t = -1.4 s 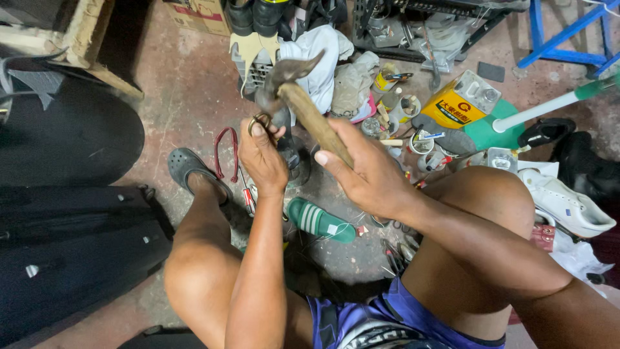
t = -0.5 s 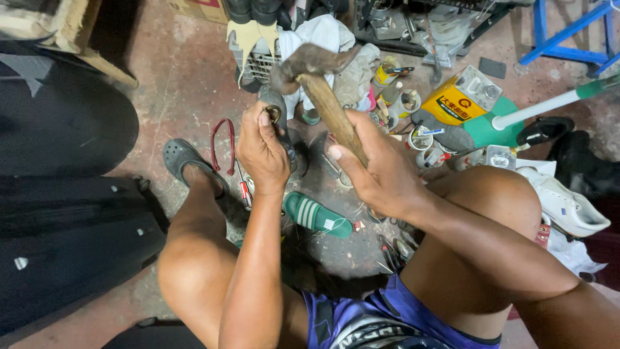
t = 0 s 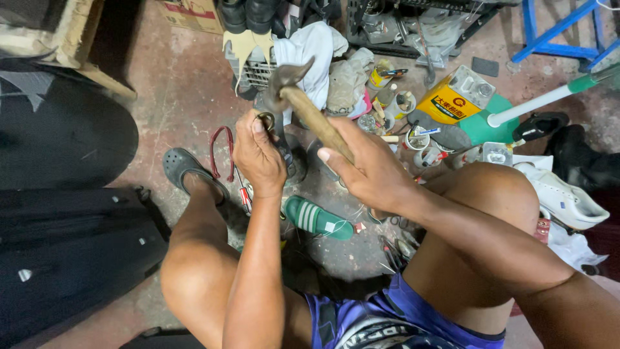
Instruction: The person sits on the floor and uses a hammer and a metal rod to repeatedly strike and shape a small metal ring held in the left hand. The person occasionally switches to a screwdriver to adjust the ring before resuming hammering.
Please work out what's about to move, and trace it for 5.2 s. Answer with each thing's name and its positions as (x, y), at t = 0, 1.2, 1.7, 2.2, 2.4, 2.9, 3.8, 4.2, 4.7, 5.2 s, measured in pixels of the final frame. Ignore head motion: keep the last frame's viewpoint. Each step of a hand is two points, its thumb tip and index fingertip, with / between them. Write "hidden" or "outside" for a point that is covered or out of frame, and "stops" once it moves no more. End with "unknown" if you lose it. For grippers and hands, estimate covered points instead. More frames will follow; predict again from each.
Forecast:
wooden-handled cobbler's hammer: (303, 109) (315, 103) (313, 110) (312, 107) (322, 99) (308, 102) (301, 114) (298, 115) (315, 106) (317, 103)
small brass ring: (263, 122) (277, 118) (276, 122) (271, 121) (271, 120) (265, 120) (261, 124) (264, 123) (271, 122) (273, 118)
left hand: (255, 122)/(260, 109) (274, 119)/(272, 106) (272, 121)/(274, 113) (270, 122)/(272, 113) (266, 120)/(267, 111) (259, 121)/(262, 111) (257, 120)/(258, 111) (262, 122)/(260, 111) (266, 123)/(266, 112) (271, 120)/(267, 108)
right hand: (322, 156)/(322, 123) (331, 152)/(326, 129) (329, 155)/(328, 127) (327, 155)/(327, 126) (331, 147)/(333, 118) (324, 148)/(324, 123) (322, 160)/(319, 129) (317, 159)/(318, 125) (327, 154)/(332, 123) (331, 152)/(327, 132)

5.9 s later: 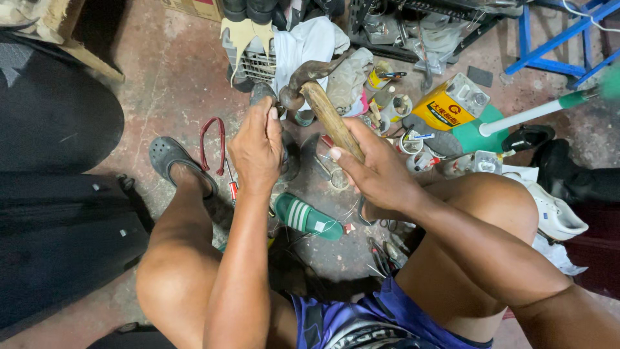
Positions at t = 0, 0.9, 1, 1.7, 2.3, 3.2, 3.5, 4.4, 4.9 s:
wooden-handled cobbler's hammer: (321, 104) (312, 106) (330, 96) (334, 92) (326, 106) (326, 132) (332, 240) (335, 272) (313, 245)
small brass ring: (277, 111) (268, 112) (271, 110) (264, 113) (272, 132) (215, 126) hidden hidden hidden
yellow and black screwdriver: hidden hidden hidden (277, 148) (306, 156) (258, 149) (243, 147) (201, 170) (218, 167)
left hand: (273, 111)/(269, 99) (270, 111)/(269, 103) (270, 110)/(267, 103) (263, 113)/(266, 106) (256, 129)/(270, 117) (195, 124)/(206, 126) (186, 118)/(201, 145) (190, 204)/(178, 203) (179, 154)/(180, 161)
right hand: (331, 154)/(330, 129) (326, 153)/(327, 124) (337, 146)/(338, 119) (341, 138)/(334, 119) (316, 176)/(321, 129) (338, 164)/(330, 148) (346, 248)/(343, 241) (338, 274)/(351, 271) (328, 253)/(319, 242)

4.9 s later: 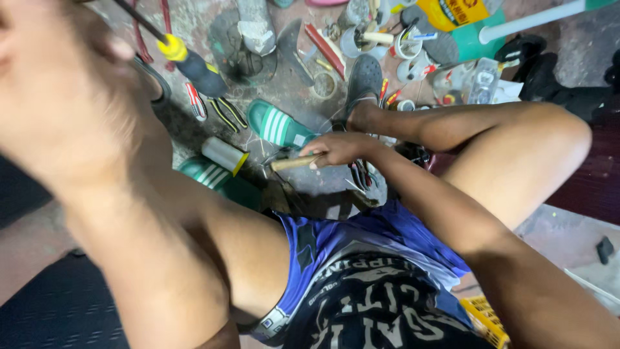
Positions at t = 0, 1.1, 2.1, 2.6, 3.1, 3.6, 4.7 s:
wooden-handled cobbler's hammer: (293, 163) (459, 204) (405, 194) (417, 210) (422, 231) (420, 228) (392, 169)
small brass ring: hidden (354, 226) (378, 209) (399, 245) (412, 269) (417, 263) (364, 179)
yellow and black screwdriver: (174, 48) (349, 247) (363, 236) (359, 241) (371, 268) (294, 273) hidden
left hand: (97, 14)/(102, 31) (360, 225)/(357, 214) (372, 231)/(381, 206) (379, 253)/(342, 264) (404, 285)/(381, 276) (346, 254)/(315, 288) (303, 166)/(298, 163)
right hand: (310, 171)/(298, 159) (441, 217)/(435, 231) (386, 200)/(378, 172) (408, 239)/(382, 185) (405, 258)/(391, 213) (403, 243)/(392, 215) (373, 169)/(371, 159)

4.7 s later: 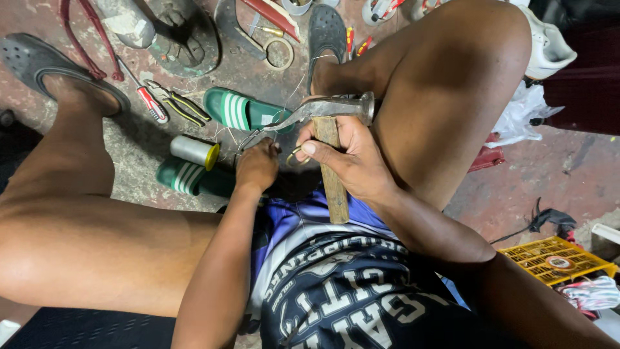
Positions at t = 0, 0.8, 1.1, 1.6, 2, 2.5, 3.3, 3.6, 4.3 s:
wooden-handled cobbler's hammer: (327, 141) (335, 128) (333, 119) outside outside outside outside outside outside
small brass ring: (298, 158) (306, 140) (288, 142) (128, 36) (122, 25) (122, 24) (130, 23) (132, 16) (129, 14)
left hand: (276, 148)/(273, 145) (274, 133)/(286, 130) (282, 137)/(286, 135) (139, 22)/(135, 10) (130, 19)/(123, 8) (138, 19)/(132, 17) (146, 14)/(138, 19) (150, 1)/outside outside
right hand: (305, 146)/(304, 134) (316, 122)/(317, 107) (316, 114)/(314, 97) (231, 21)/(245, 18) outside outside outside outside outside

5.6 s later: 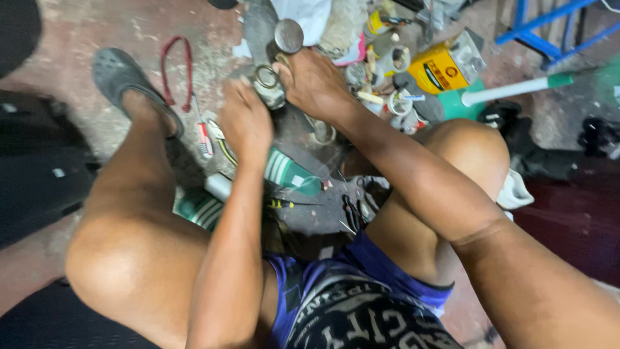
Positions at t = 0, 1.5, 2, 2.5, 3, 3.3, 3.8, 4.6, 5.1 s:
wooden-handled cobbler's hammer: (285, 54) (259, 64) (231, 80) (231, 82) (228, 80) (226, 81) (231, 83) (236, 84) (236, 86)
small brass ring: (265, 77) (265, 77) (265, 77) (265, 77) (256, 75) (250, 74) stops
left hand: (252, 81)/(252, 92) (295, 98)/(291, 101) (262, 111)/(255, 113) (260, 109)/(259, 115) (260, 111)/(260, 117) (253, 113)/(256, 118) (257, 114)/(260, 123) (267, 115)/(268, 120) (268, 119)/(269, 124)

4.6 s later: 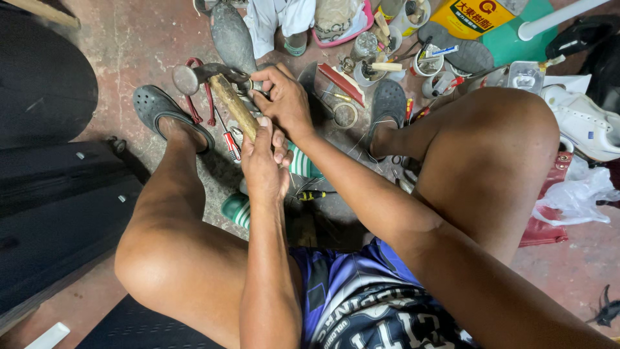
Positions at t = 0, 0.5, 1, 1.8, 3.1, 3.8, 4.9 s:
wooden-handled cobbler's hammer: (229, 99) (230, 101) (234, 98) (239, 98) (234, 83) (210, 100) (193, 108)
small brass ring: (246, 87) (244, 84) (246, 81) (247, 88) hidden (225, 79) hidden
left hand: (263, 120)/(267, 124) (267, 124)/(269, 127) (270, 122)/(272, 126) (273, 125)/(274, 132) (267, 115)/(266, 116) (241, 121)/(239, 123) (230, 135)/(225, 139)
right hand: (251, 94)/(255, 76) (249, 93)/(254, 80) (252, 90)/(257, 85) (248, 94)/(254, 87) (597, 113)/(615, 96) (393, 220)/(393, 214) (467, 160)/(455, 158)

